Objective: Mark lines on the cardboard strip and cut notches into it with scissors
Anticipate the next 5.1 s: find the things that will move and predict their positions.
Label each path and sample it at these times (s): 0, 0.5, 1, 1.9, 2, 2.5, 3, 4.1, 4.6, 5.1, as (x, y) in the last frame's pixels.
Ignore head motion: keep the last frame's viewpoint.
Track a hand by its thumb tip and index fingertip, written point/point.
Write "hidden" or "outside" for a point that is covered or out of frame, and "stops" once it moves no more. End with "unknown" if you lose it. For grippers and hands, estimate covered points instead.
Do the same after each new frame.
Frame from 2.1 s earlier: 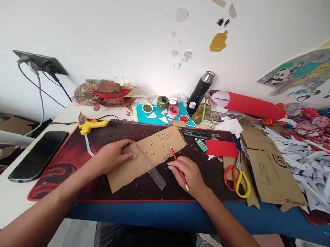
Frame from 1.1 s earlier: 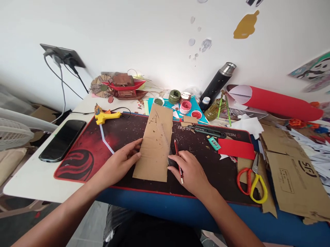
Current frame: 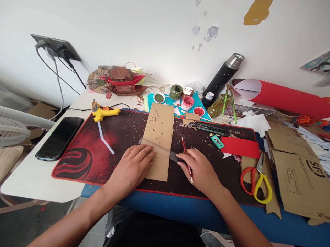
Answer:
clear plastic ruler: (160, 150) (159, 153) (163, 156) stops
red pencil: (187, 159) (189, 156) (192, 160) (193, 159) (193, 159) (193, 159) (193, 159) (193, 159) (193, 159) (197, 161)
left hand: (151, 161)/(156, 152) (150, 167)/(155, 155) (149, 167)/(152, 154) (148, 168)/(151, 156) (148, 168)/(151, 156) (148, 168)/(151, 155) (148, 168)/(151, 155) (148, 167)/(153, 155) stops
right hand: (180, 161)/(176, 157) (181, 158)/(177, 154) (184, 161)/(180, 157) (183, 161)/(181, 155) (183, 161)/(181, 155) (183, 161)/(181, 155) (183, 161)/(181, 155) (183, 160)/(181, 155) (183, 161)/(181, 156) (187, 158)/(180, 156)

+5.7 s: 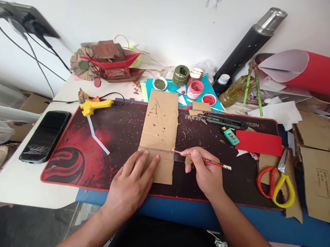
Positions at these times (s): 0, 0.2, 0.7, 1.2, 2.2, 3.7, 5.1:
clear plastic ruler: (167, 155) (167, 155) (166, 155) (165, 155) (165, 155) (168, 155) (170, 144)
red pencil: (202, 159) (201, 160) (197, 161) (196, 161) (197, 161) (217, 152) (218, 153)
left hand: (149, 170)/(156, 156) (149, 170)/(157, 156) (149, 169)/(157, 156) (149, 169)/(157, 156) (149, 169)/(157, 156) (148, 169)/(157, 156) (156, 160)/(158, 144)
right hand: (192, 149)/(181, 155) (190, 150)/(179, 154) (186, 150)/(176, 159) (184, 151)/(175, 160) (185, 150)/(176, 161) (212, 141)/(198, 151) (210, 140)/(197, 149)

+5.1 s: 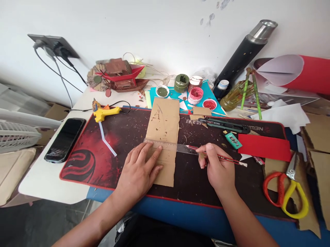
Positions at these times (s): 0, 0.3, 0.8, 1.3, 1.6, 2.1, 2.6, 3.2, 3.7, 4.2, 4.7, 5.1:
red pencil: (217, 156) (215, 156) (215, 156) (213, 155) (215, 152) (203, 147) (196, 147) stops
right hand: (208, 143)/(197, 152) (207, 144)/(196, 153) (205, 143)/(194, 152) (204, 143)/(194, 152) (205, 138)/(195, 150) (192, 136)/(184, 147) (187, 137)/(180, 147) (185, 137)/(178, 148) (184, 138)/(178, 150) (185, 137)/(179, 149) (184, 138)/(178, 150) (186, 137)/(180, 149)

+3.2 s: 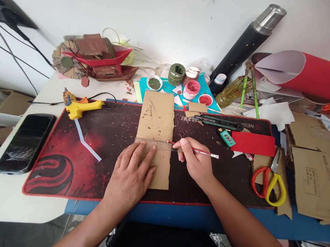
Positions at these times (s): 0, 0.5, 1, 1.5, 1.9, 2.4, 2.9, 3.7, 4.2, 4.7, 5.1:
clear plastic ruler: (164, 145) (164, 146) (164, 146) (164, 146) (164, 146) (164, 146) (164, 146) (164, 146) (165, 146) (166, 146) (169, 160)
red pencil: (192, 150) (192, 150) (193, 149) (192, 150) (194, 150) (192, 150) (195, 149) (192, 150) (193, 150) (197, 149) (210, 142)
left hand: (152, 164)/(155, 147) (152, 164)/(155, 147) (151, 164)/(155, 147) (151, 164)/(155, 147) (151, 164)/(155, 147) (151, 164)/(155, 147) (152, 164)/(155, 147) (152, 164)/(154, 147) (151, 164)/(155, 147) (152, 163)/(155, 148) (150, 167)/(154, 160)
right hand: (182, 138)/(173, 149) (181, 139)/(174, 151) (182, 138)/(174, 150) (181, 139)/(173, 151) (184, 138)/(175, 150) (181, 139)/(173, 151) (185, 137)/(176, 149) (182, 139)/(173, 151) (182, 139)/(174, 151) (188, 137)/(178, 149) (205, 128)/(191, 139)

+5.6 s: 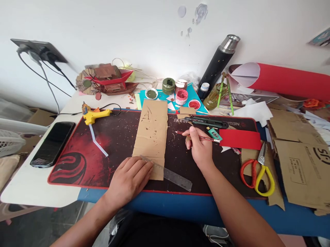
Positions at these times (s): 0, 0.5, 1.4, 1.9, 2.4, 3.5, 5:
clear plastic ruler: (166, 174) (166, 173) (167, 174) (168, 176) (163, 170) (154, 173) (152, 163)
left hand: (149, 168)/(153, 165) (149, 168)/(153, 165) (150, 170)/(154, 166) (150, 172)/(155, 167) (144, 168)/(151, 161) (138, 167)/(145, 160) (150, 162)/(155, 150)
right hand: (191, 125)/(183, 136) (189, 126)/(182, 137) (188, 126)/(181, 137) (188, 127)/(181, 138) (187, 127)/(181, 138) (186, 127)/(180, 138) (185, 128)/(179, 139)

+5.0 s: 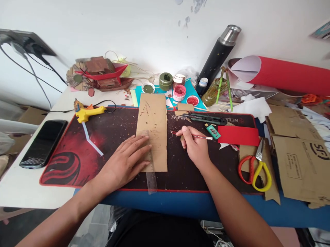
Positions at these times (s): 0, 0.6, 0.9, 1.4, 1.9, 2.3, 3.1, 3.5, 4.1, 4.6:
brown cardboard strip: (152, 132) (152, 132) (152, 132) (152, 132) (153, 131) (146, 130) (141, 130) (138, 130) (148, 146) (166, 148)
clear plastic ruler: (149, 162) (157, 162) (157, 162) (156, 162) (150, 163) (137, 155) (134, 153) (122, 153) (101, 155) hidden
red pencil: (192, 135) (192, 136) (192, 136) (192, 137) (192, 138) (191, 137) (191, 138) (193, 138) (221, 152) (204, 154)
left hand: (147, 160)/(152, 148) (154, 173)/(159, 156) (154, 173)/(159, 156) (152, 173)/(159, 156) (141, 167)/(154, 157) (144, 154)/(138, 133) (142, 147)/(122, 125) (134, 145)/(114, 123) (127, 139)/(134, 118) (145, 126)/(159, 113)
right hand: (182, 125)/(177, 136) (182, 126)/(176, 136) (182, 126)/(176, 137) (181, 127)/(175, 138) (181, 128)/(175, 138) (181, 128)/(175, 138) (181, 128)/(175, 139) (183, 127)/(177, 138) (216, 139)/(200, 147) (194, 146)/(185, 148)

